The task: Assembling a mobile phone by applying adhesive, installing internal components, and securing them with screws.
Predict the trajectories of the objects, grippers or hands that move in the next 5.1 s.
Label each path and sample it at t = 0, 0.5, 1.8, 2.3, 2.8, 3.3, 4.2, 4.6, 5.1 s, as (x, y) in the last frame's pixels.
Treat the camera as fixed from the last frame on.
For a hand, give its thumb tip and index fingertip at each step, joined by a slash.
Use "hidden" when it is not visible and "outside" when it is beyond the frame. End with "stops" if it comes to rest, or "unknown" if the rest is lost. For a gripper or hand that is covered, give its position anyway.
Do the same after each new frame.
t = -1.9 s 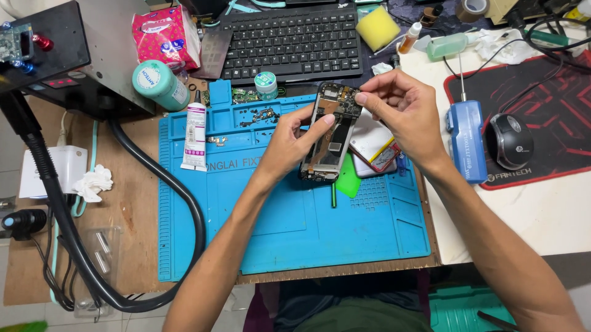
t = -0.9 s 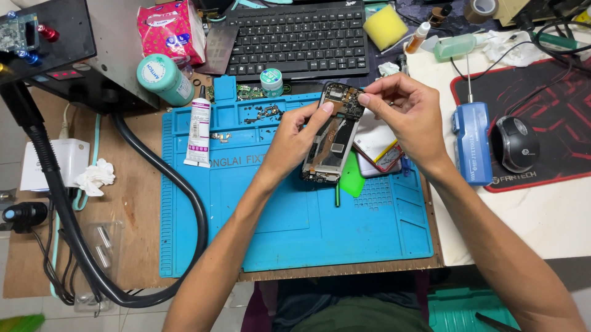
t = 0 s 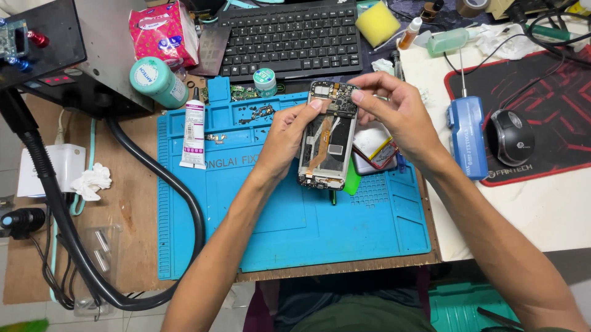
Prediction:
phone body with screen and exposed circuit board: (329, 135) (334, 137) (298, 117) (303, 122) (303, 121) (303, 128) (312, 138) (316, 143) (316, 145)
left hand: (323, 102)/(341, 108) (338, 117)/(344, 112) (298, 96)/(302, 98) (303, 98)/(308, 100) (305, 98)/(310, 95) (305, 97)/(310, 98) (320, 108)/(323, 116) (324, 114)/(322, 127) (325, 118)/(327, 126)
right hand: (351, 95)/(351, 85) (347, 104)/(347, 99) (342, 98)/(335, 96) (343, 98)/(340, 97) (346, 98)/(342, 93) (343, 87)/(340, 85) (327, 86)/(323, 80) (325, 101)/(315, 96) (319, 101)/(310, 79)

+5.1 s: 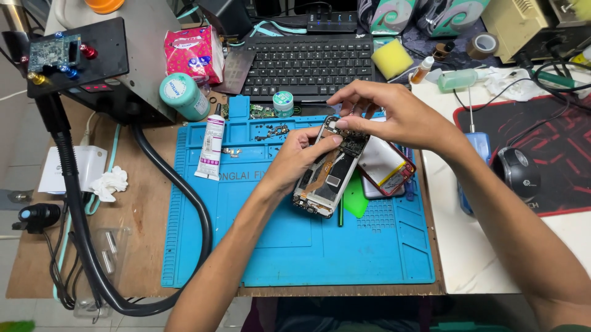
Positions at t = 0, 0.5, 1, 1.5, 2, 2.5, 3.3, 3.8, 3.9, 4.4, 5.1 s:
left hand: (341, 141)/(341, 149) (342, 140)/(342, 148) (344, 138)/(347, 150) (343, 137)/(348, 144) (339, 137)/(344, 143) (326, 126)/(332, 133) (324, 128)/(331, 135) (331, 135)/(336, 142) (337, 135)/(342, 140) (347, 143)/(350, 138) (347, 144)/(357, 138)
right hand: (337, 126)/(330, 104) (335, 124)/(328, 116) (336, 126)/(327, 120) (335, 128)/(327, 119) (334, 124)/(327, 119) (363, 121)/(355, 115) (363, 117)/(359, 111) (349, 109)/(344, 106) (347, 113)/(342, 109) (342, 127)/(337, 123) (344, 135)/(339, 134)

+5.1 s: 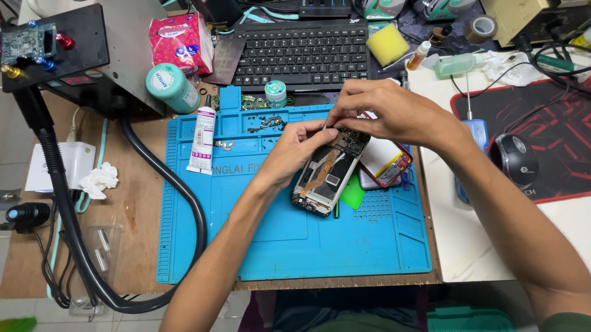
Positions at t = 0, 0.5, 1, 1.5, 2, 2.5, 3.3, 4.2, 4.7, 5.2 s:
phone body with screen and exposed circuit board: (330, 167) (328, 161) (327, 149) (332, 149) (333, 124) (312, 108) (309, 104) (304, 102) (240, 79) (224, 77)
red phone frame with metal plate: (380, 152) (380, 152) (380, 152) (380, 152) (380, 152) (380, 152) (374, 144) (382, 126) (313, 160) (286, 163)
silver phone battery with yellow edges: (380, 154) (380, 154) (380, 154) (380, 154) (380, 154) (380, 154) (374, 147) (390, 133) (317, 167) hidden
left hand: (342, 135)/(352, 128) (332, 132)/(342, 131) (320, 113)/(321, 126) (322, 114)/(326, 126) (333, 129)/(337, 120) (317, 110)/(315, 99) (314, 107)/(312, 94) (305, 107)/(309, 97) (238, 80)/(239, 66) (223, 80)/(220, 73)
right hand: (339, 125)/(333, 125) (336, 109)/(329, 105) (338, 100)/(337, 109) (333, 97)/(336, 103) (360, 69)/(358, 61) (368, 145)/(374, 124) (358, 162)/(374, 114) (367, 146)/(387, 100) (305, 183)/(315, 132) (318, 166)/(286, 138)

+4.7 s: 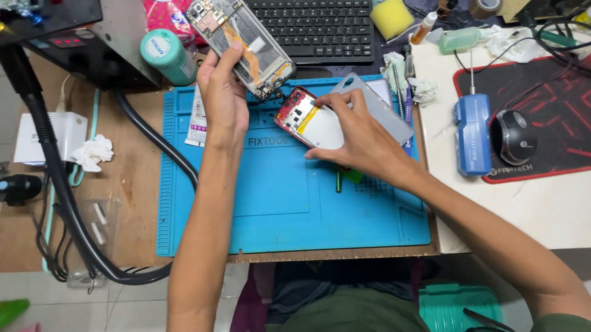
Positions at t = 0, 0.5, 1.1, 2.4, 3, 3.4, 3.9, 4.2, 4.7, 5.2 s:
phone body with screen and exposed circuit board: (241, 44) (224, 43) (232, 44) (298, 61) (330, 82) (342, 90) (345, 93) (345, 94) (343, 92) (346, 96)
red phone frame with metal plate: (318, 126) (293, 126) (289, 129) (304, 132) stops
silver phone battery with yellow edges: (323, 130) hidden hidden (391, 101) (372, 89) (362, 93) (351, 103) stops
left hand: (239, 44)/(240, 31) (223, 45)/(220, 38) (230, 46)/(229, 35) (300, 63)/(299, 54) (336, 79)/(338, 72) (332, 77)/(352, 85) (348, 93)/(353, 85) stops
right hand: (307, 155)/(318, 103) (321, 135)/(289, 107) (298, 150)/(283, 126) (386, 94)/(363, 88) (387, 93)/(376, 74) (380, 88)/(386, 77) (364, 101)/(370, 89) (359, 103)/(371, 92) (364, 97)/(377, 77) (360, 101)/(364, 89)

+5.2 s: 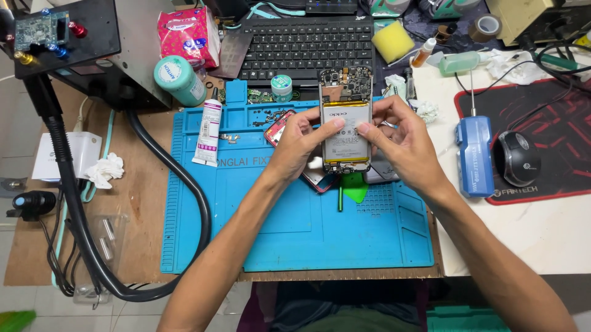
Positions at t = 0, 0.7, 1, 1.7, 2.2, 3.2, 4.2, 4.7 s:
phone body with screen and exposed circuit board: (346, 120) (292, 85) (278, 83) (262, 73) (244, 69) (291, 89) (334, 106) (335, 111)
red phone frame with metal plate: (304, 151) (304, 151) (304, 151) (300, 159) (319, 137) (371, 94) (360, 101) (345, 104)
silver phone battery with yellow edges: (346, 132) (298, 98) (284, 93) (269, 83) (252, 77) (293, 97) (339, 115) hidden
left hand: (348, 123)/(352, 113) (297, 87)/(298, 81) (281, 79)/(283, 75) (260, 72)/(262, 64) (235, 69)/(235, 61) (265, 85)/(291, 66) (329, 112)/(321, 71) (340, 118)/(325, 71)
right hand: (360, 125)/(364, 113) (316, 163)/(319, 129) (307, 174)/(316, 146) (315, 153)/(311, 144) (341, 133)/(331, 131) (411, 97)/(365, 99) (368, 131)/(370, 85) (346, 146)/(356, 100)

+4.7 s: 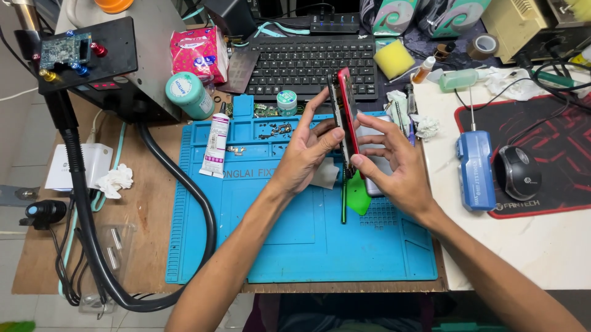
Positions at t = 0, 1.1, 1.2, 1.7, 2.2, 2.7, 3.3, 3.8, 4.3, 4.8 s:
phone body with screen and exposed circuit board: (340, 124) (339, 126) (336, 125) (343, 130) (354, 124) (370, 127) (368, 137) (369, 142) (367, 131) (343, 121)
red phone frame with metal plate: (349, 118) (341, 123) (339, 122) (346, 127) (355, 120) (370, 111) (369, 122) (370, 133) (368, 127) (344, 119)
left hand: (344, 132)/(330, 86) (334, 128)/(324, 95) (327, 128)/(323, 101) (327, 128)/(329, 108) (337, 128)/(331, 101) (331, 117)/(334, 98) (331, 122)/(337, 112) (337, 129)/(344, 119) (336, 119)/(324, 85) (333, 125)/(337, 115)
right hand: (350, 158)/(359, 114) (331, 186)/(345, 126) (342, 167)/(339, 132) (352, 164)/(336, 148) (379, 150)/(370, 132) (412, 124)/(410, 101) (394, 133)/(399, 117) (379, 142)/(379, 130) (382, 138)/(381, 138) (372, 169)/(398, 117)

